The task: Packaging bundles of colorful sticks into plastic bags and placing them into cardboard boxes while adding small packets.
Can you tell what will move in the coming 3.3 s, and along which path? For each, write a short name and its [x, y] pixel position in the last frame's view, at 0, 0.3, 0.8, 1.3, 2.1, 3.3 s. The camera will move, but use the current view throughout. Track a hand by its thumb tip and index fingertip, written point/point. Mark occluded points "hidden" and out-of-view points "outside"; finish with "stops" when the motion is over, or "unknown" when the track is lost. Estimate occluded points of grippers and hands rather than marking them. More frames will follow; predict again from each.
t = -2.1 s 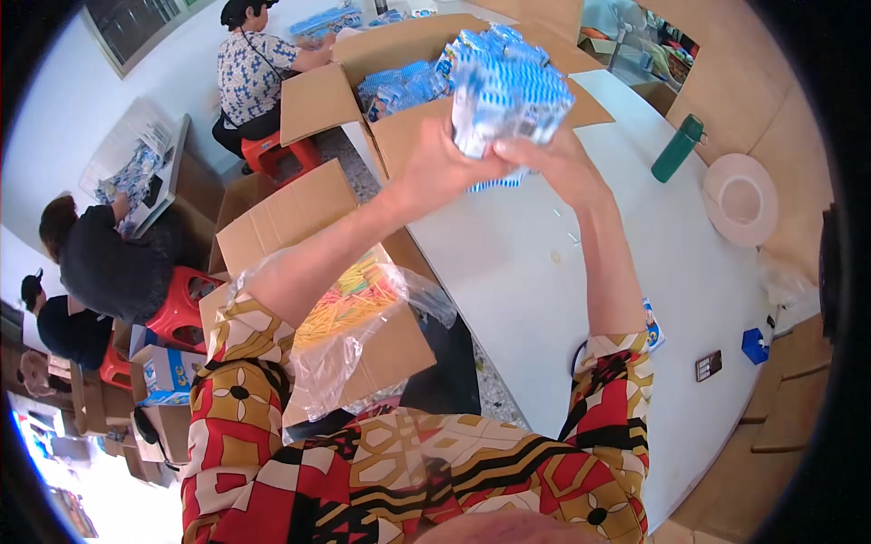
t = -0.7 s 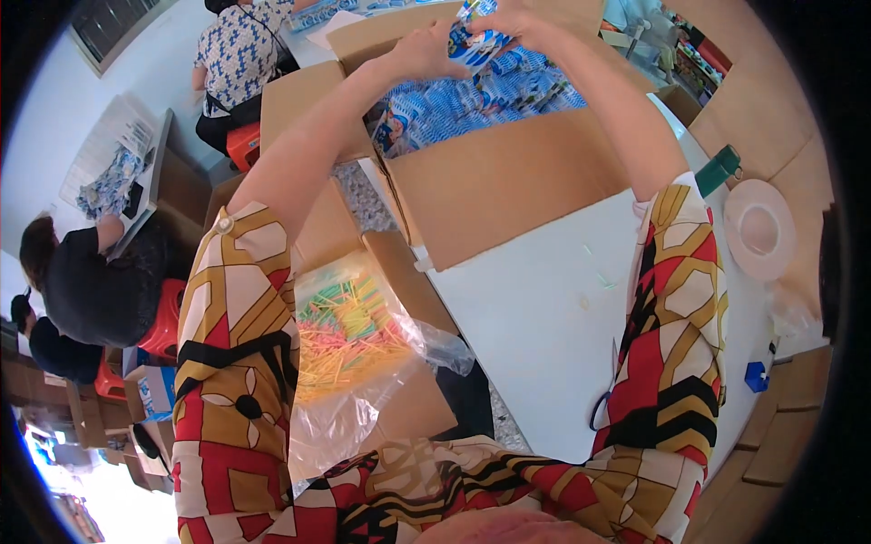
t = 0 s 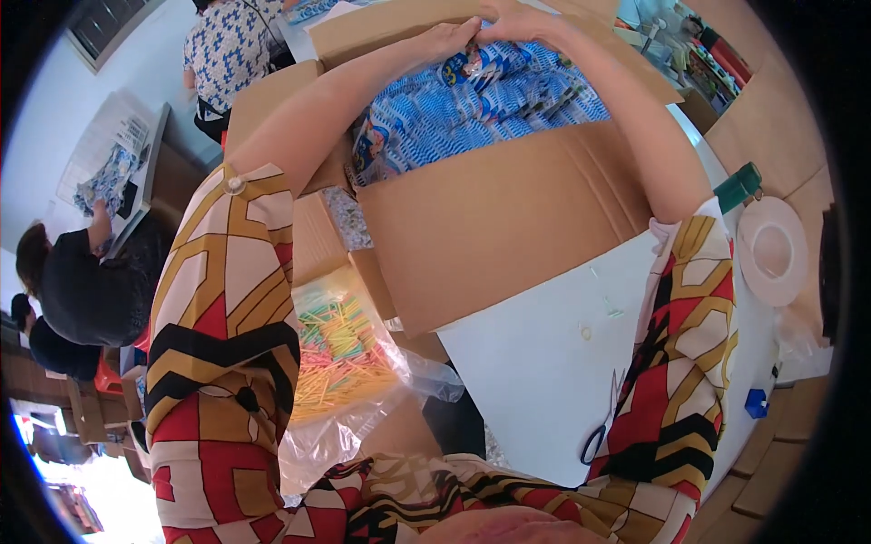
thin stack of flat blue-and-white bags: hidden hidden [396, 96] [396, 96] [396, 96] [264, 367]
left hand: [472, 25]/[467, 43] [482, 22]/[469, 40] [456, 17]/[454, 36] outside [220, 392]/[209, 376] [258, 397]/[222, 376]
right hand: [470, 43]/[470, 22] [486, 25]/[474, 9] [497, 8]/outside [522, 26]/[504, 3] [311, 401]/[299, 387] [252, 382]/[241, 369]

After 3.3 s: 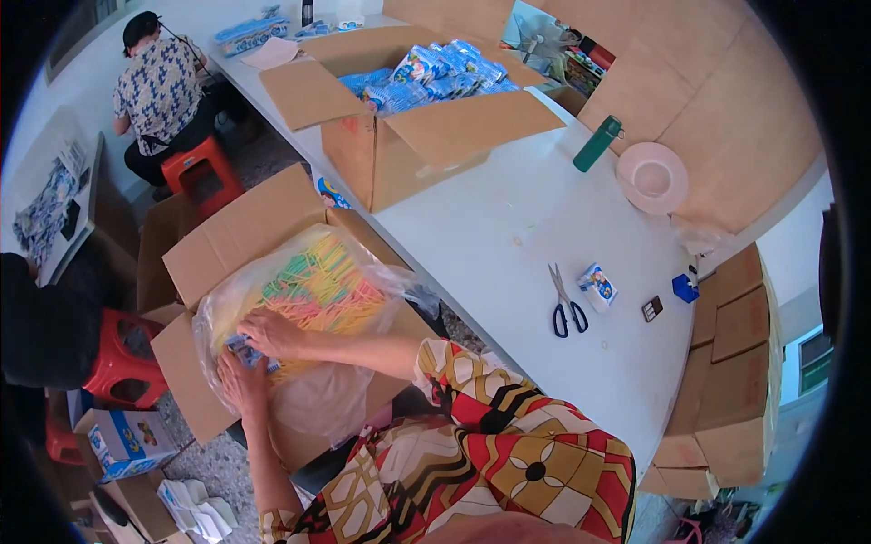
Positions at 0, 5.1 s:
thin stack of flat blue-and-white bags: [249, 352] [267, 344]
left hand: [259, 363]/[222, 346] [256, 367]/[238, 355]
right hand: [253, 345]/[242, 333] [278, 330]/[268, 319]

